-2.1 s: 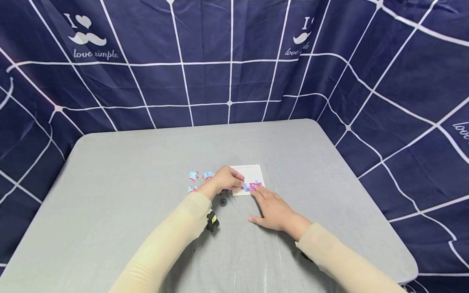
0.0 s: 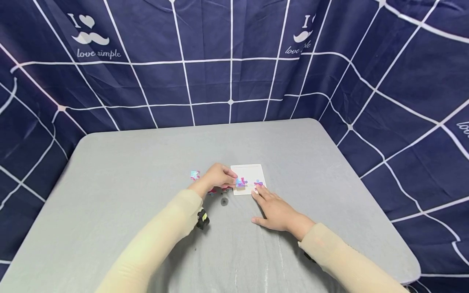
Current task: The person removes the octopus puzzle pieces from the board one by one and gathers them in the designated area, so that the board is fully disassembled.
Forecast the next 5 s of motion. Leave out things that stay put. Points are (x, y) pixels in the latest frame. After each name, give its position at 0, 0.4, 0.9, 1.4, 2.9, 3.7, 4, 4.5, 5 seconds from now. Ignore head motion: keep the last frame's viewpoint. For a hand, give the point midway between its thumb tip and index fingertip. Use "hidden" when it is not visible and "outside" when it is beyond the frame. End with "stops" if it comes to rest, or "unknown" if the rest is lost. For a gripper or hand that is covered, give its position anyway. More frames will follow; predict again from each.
blue and pink edge puzzle piece: (241, 183) (230, 185) (218, 193) (213, 199) (213, 203) stops
left hand: (243, 182) (232, 185) (220, 192) (215, 199) (218, 198) (241, 184) (252, 182) (258, 181) (261, 182)

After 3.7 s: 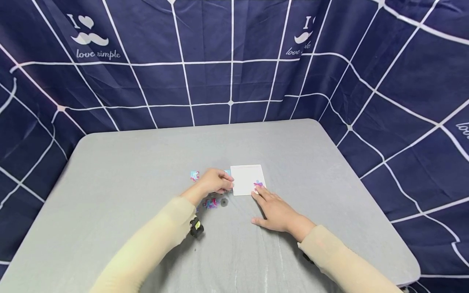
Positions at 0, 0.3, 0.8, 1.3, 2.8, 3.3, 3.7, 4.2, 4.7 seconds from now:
purple and blue corner puzzle piece: (259, 185) (259, 185) (259, 185) (259, 185) (259, 185) (260, 182) (252, 181) (238, 186) (231, 194)
left hand: (240, 185) (251, 182) (258, 182) (261, 183) (263, 184) (262, 181) (255, 180) (241, 184) (234, 193)

